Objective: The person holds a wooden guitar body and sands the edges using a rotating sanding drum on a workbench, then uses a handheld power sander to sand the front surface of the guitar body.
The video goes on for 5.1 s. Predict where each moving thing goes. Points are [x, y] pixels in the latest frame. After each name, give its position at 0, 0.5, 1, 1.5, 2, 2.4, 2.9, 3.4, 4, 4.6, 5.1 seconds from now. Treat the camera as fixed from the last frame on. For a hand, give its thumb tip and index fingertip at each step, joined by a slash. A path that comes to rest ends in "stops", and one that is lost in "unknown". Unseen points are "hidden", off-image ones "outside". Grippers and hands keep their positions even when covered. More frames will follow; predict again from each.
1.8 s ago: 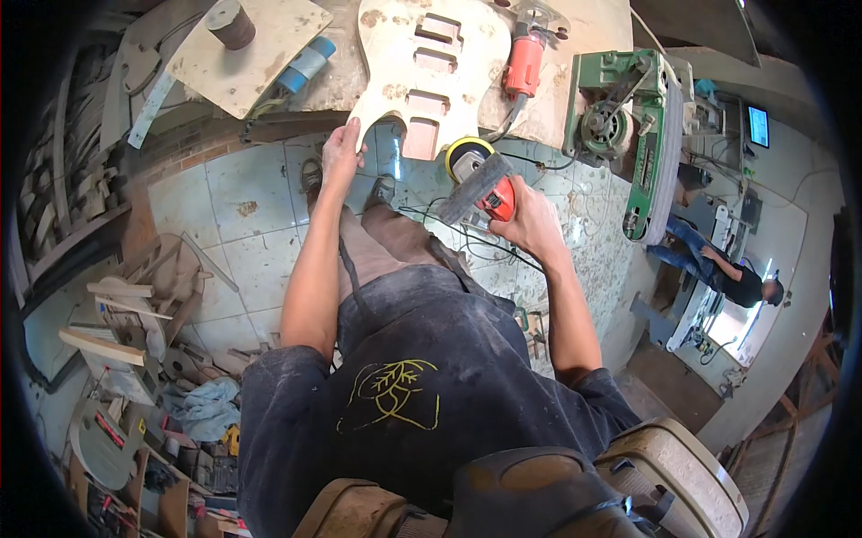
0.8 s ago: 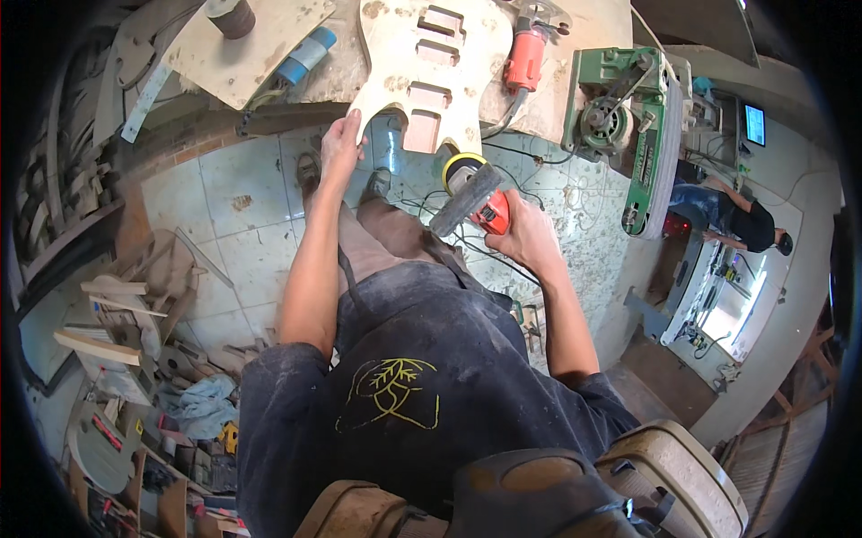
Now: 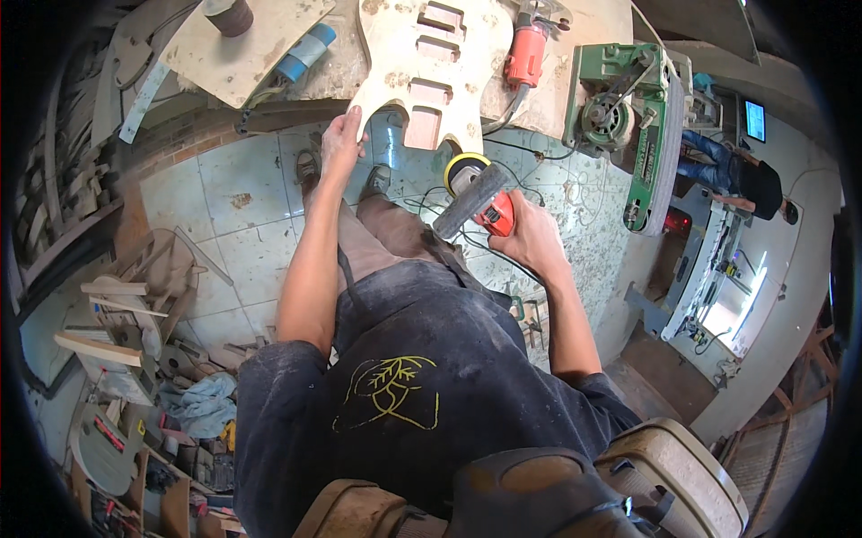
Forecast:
red handheld power sander with yellow disc: [483, 202] [480, 184] [485, 213] [483, 204] [483, 193] [483, 199] [483, 199] [482, 198] [463, 241] [445, 238] [454, 200]
pale wooden guitar body: [434, 56] [434, 56] [433, 57] [434, 57] [435, 57] [435, 58] [433, 57] [434, 57] [414, 56] stops
left hand: [357, 107]/[363, 122] [358, 107]/[363, 122] [357, 108]/[363, 122] [358, 108]/[365, 122] [358, 108]/[364, 123] [358, 109]/[364, 122] [357, 108]/[363, 122] [355, 108]/[362, 123] [337, 110]/[346, 124] stops
right hand: [498, 238]/[511, 209] [494, 218]/[510, 194] [498, 247]/[512, 221] [496, 239]/[510, 216] [495, 226]/[511, 204] [498, 234]/[511, 208] [498, 234]/[514, 211] [499, 232]/[512, 205] [467, 283]/[489, 252] [448, 277]/[472, 248] [456, 243]/[478, 217]

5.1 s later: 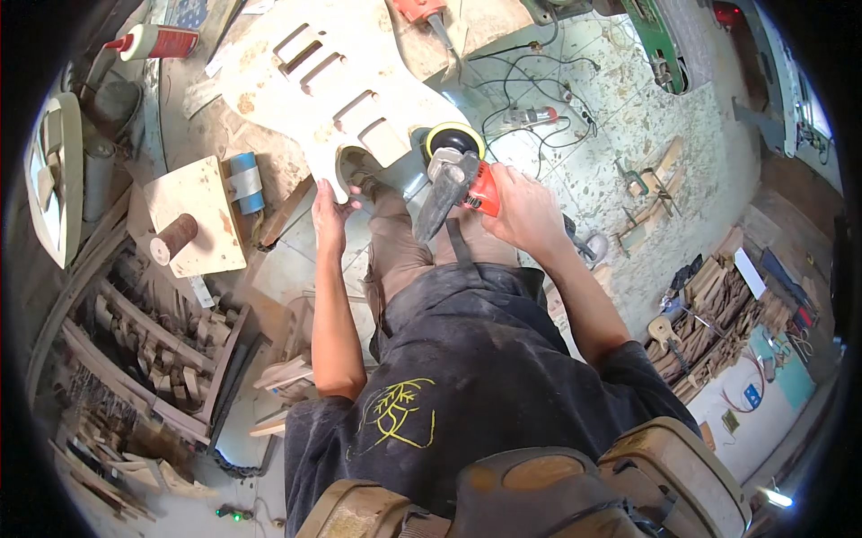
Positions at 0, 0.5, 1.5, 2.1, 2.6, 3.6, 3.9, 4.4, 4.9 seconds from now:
red handheld power sander with yellow disc: [463, 179] [477, 197] [463, 170] [471, 168] [472, 170] [465, 156] [468, 160] stops
right hand: [491, 217]/[496, 179] [500, 232]/[509, 196] [491, 198]/[495, 166] [501, 196]/[501, 162] [504, 198]/[500, 158] [502, 188]/[497, 149] [503, 189]/[500, 152] [504, 186]/[501, 147] [505, 188]/[507, 151]

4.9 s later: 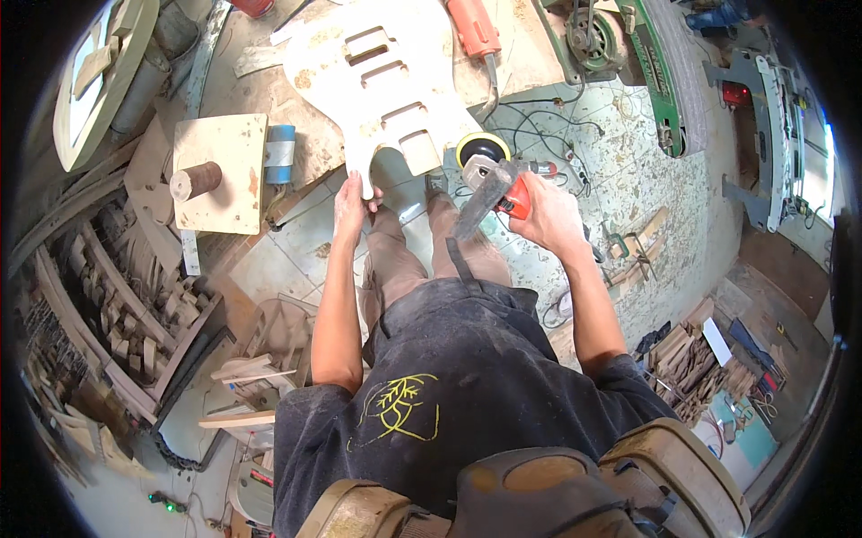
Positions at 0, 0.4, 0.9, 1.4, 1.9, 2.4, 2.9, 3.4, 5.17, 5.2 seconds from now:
red handheld power sander with yellow disc: [496, 186] [503, 192] [505, 201] [491, 188] [497, 224] [491, 201] [540, 251] [545, 247] [488, 221] [482, 219]
left hand: [353, 171]/[372, 183] [353, 171]/[371, 183] [353, 171]/[372, 184] [352, 171]/[371, 183] [348, 171]/[368, 182] [346, 175]/[364, 178] [413, 191]/[394, 163] [446, 156]/[468, 125] [365, 177]/[368, 178] [366, 176]/[370, 176]
right hand: [517, 216]/[525, 185] [523, 222]/[530, 192] [525, 231]/[532, 202] [517, 217]/[523, 188] [518, 260]/[527, 226] [510, 238]/[522, 203] [537, 283]/[554, 261] [544, 277]/[560, 255] [492, 262]/[501, 223] [488, 262]/[496, 223]

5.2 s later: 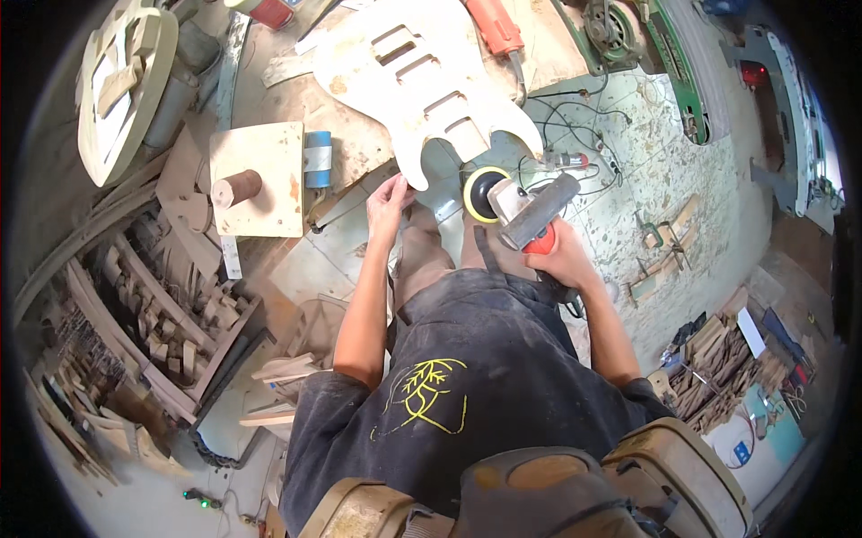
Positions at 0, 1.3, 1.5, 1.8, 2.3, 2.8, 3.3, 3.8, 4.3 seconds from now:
red handheld power sander with yellow disc: [519, 214] [527, 215] [523, 208] [521, 208] [527, 198] [539, 210] [527, 210] stops
pale wooden guitar body: [422, 77] [442, 106] [440, 107] [441, 106] [441, 105] [441, 104] hidden hidden hidden
left hand: [402, 177]/[405, 176] [421, 72]/[386, 40] stops
right hand: [526, 256]/[532, 217] [527, 251]/[522, 224] [526, 243]/[520, 220] [524, 241]/[517, 215] [530, 233]/[524, 213] [543, 243]/[536, 217] [535, 244]/[526, 214] stops

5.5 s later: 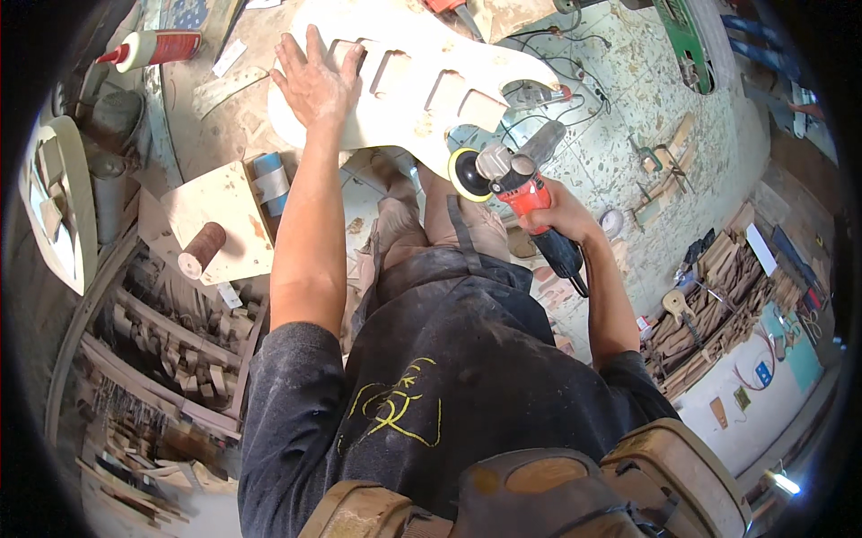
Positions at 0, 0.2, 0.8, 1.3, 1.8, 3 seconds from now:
right hand: [525, 220]/[515, 190] [524, 214]/[515, 184] [516, 213]/[506, 183] [513, 216]/[502, 181] [511, 216]/[501, 181] [506, 216]/[497, 185]

